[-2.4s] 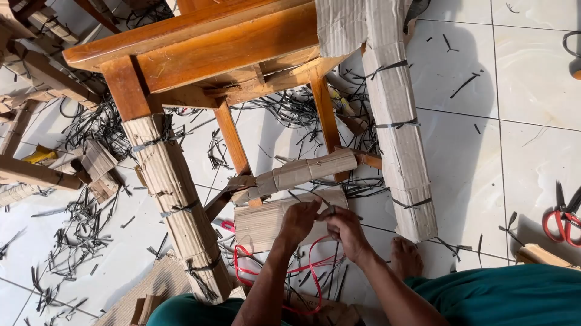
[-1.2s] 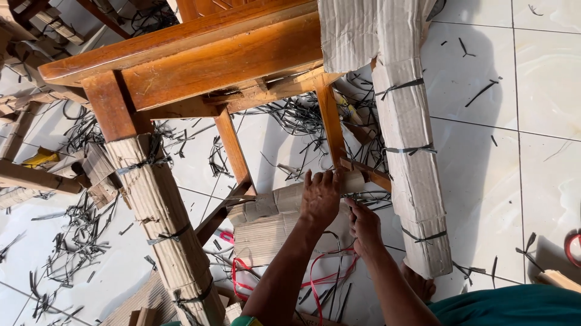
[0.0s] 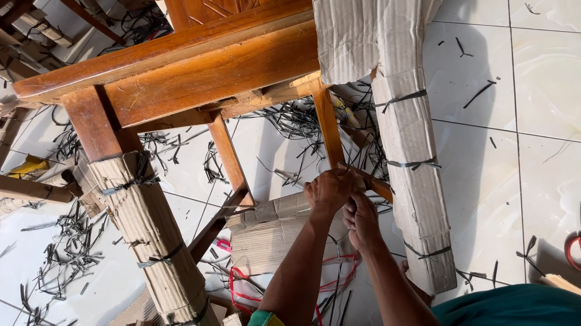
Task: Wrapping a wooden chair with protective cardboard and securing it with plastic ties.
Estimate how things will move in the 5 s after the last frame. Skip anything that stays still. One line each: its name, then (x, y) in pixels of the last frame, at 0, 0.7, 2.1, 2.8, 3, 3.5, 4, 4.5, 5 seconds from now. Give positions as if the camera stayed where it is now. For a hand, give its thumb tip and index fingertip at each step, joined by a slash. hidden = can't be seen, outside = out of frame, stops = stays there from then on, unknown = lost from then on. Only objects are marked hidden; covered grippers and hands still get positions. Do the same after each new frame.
left hand: (355, 170)/(347, 176) (357, 177)/(354, 181) (358, 196)/(360, 193) (355, 204)/(354, 191) (354, 208)/(353, 194) (343, 200)/(349, 199) (323, 197)/(330, 197) (348, 204)/(353, 204) (346, 203)/(347, 199)
right hand: (349, 189)/(349, 199) (348, 190)/(348, 204) (362, 204)/(362, 204) (366, 200)/(361, 203) (369, 202)/(363, 201) (363, 204)/(356, 207) (356, 211)/(351, 213) (348, 213)/(349, 217) (349, 215)/(357, 198)

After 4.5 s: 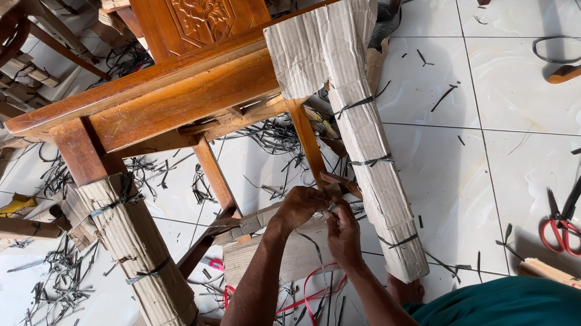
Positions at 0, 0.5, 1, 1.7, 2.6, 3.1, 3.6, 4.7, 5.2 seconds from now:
left hand: (327, 205)/(331, 205) (326, 205)/(327, 201) (326, 202)/(327, 199) (329, 204)/(328, 199) (334, 196)/(333, 192) (332, 197)/(331, 193) (333, 198)/(334, 194) (328, 189)/(336, 178) (321, 191)/(325, 186)
right hand: (327, 213)/(329, 217) (328, 215)/(334, 198) (331, 208)/(331, 199) (322, 209)/(331, 202) (336, 200)/(337, 199) (333, 203)/(336, 201) (339, 198)/(341, 198) (337, 203)/(342, 199) (334, 207)/(334, 203)

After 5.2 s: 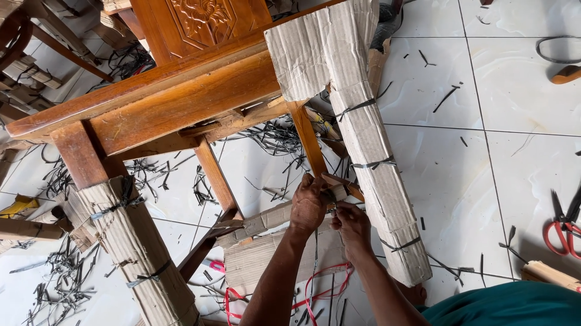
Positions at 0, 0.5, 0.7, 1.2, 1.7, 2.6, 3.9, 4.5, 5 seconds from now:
black plastic tie: (328, 201) (327, 197) (329, 203) (340, 202) (340, 204) (332, 202) (334, 205) (331, 201) (332, 200)
left hand: (323, 193)/(327, 188) (309, 173)/(304, 168) (321, 190)/(330, 172) (331, 205)/(332, 188) (342, 203)/(335, 206) (323, 196)/(319, 199) (332, 206)/(339, 207) (329, 207)/(332, 208) (331, 207)/(334, 204)
right hand: (337, 209)/(336, 205) (350, 204)/(345, 212) (350, 203)/(342, 212) (351, 201)/(347, 207) (335, 207)/(333, 215) (342, 214)/(338, 221) (342, 210)/(338, 207) (337, 205)/(335, 200) (340, 208)/(337, 201)

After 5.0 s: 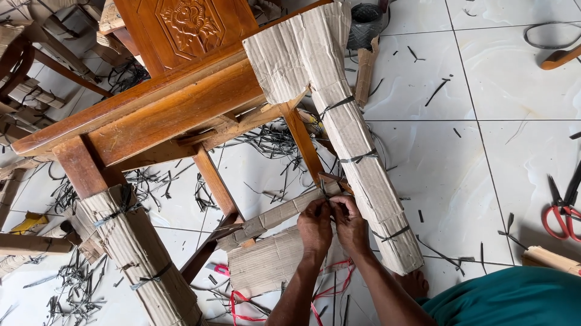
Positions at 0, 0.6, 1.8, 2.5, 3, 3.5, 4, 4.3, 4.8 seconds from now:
left hand: (325, 203)/(328, 200) (323, 203)/(328, 207) (326, 202)/(332, 202) (324, 204)/(330, 204) (323, 207)/(325, 208) (323, 208)/(319, 203) (320, 194)/(320, 198) (311, 182)/(315, 185) (306, 185)/(306, 187)
right hand: (333, 203)/(330, 197) (334, 207)/(328, 197) (335, 207)/(329, 201) (331, 203)/(328, 198) (330, 202)/(330, 197) (334, 203)/(335, 196) (331, 207)/(329, 207) (339, 211)/(333, 216) (341, 218)/(334, 224)

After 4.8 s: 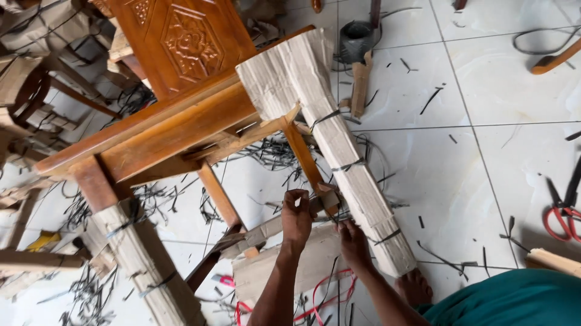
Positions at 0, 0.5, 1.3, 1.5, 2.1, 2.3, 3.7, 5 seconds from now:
black plastic tie: (324, 208) (326, 226) (328, 219) (323, 219) (322, 203) stops
red plastic string: (313, 302) (313, 302) (313, 302) (313, 302) (305, 280) (297, 280) (295, 275) (310, 269)
pink utility knife: (226, 281) (226, 281) (226, 281) (226, 281) (226, 281) (226, 281) (310, 298) (319, 299)
left hand: (305, 193)/(305, 196) (317, 277)/(316, 270) (250, 277)/(253, 263) (265, 280)/(268, 266) (309, 316)/(309, 317) (295, 287)/(293, 294) (306, 280)/(306, 262) (309, 277)/(312, 286)
right hand: (341, 225)/(335, 232) (335, 245)/(327, 252) (329, 273)/(340, 261) (300, 310)/(324, 309) (349, 240)/(346, 242) (361, 254)/(378, 254) (304, 284)/(301, 287) (303, 280)/(309, 301)

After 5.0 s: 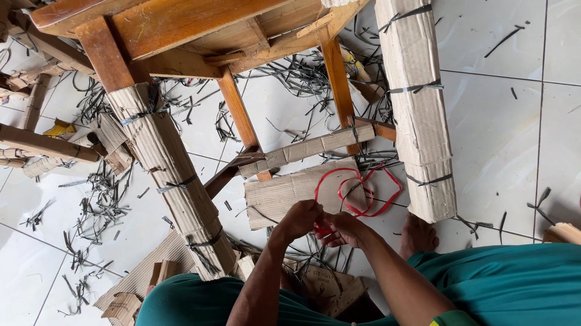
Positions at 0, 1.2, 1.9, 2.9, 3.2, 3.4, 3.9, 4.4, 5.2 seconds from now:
black plastic tie: (354, 133) (354, 133) (354, 133) (353, 138) (350, 142) (349, 144) (350, 146) (350, 146) (351, 137)
red plastic string: (357, 191) (378, 201) (363, 201) (374, 231) (375, 230) (373, 229) (366, 228) (368, 229) (359, 232)
pink utility knife: (323, 229) (341, 182) (320, 178) (370, 173) (376, 172) (370, 173) (361, 167) (359, 166) hidden
left hand: (323, 207)/(324, 216) (329, 190)/(324, 192) (318, 173)/(319, 178) (353, 128)/(369, 143) (351, 153)/(358, 154) (342, 153)/(350, 162) (345, 156)/(352, 166) (347, 159)/(352, 168) (294, 180)/(299, 183)
right hand: (316, 209)/(316, 229) (337, 188)/(332, 193) (334, 238)/(333, 249) (358, 185)/(351, 188) (365, 181)/(352, 186) (366, 183)/(357, 182) (360, 171)/(355, 168) (358, 171)/(352, 172) (348, 208)/(347, 195)

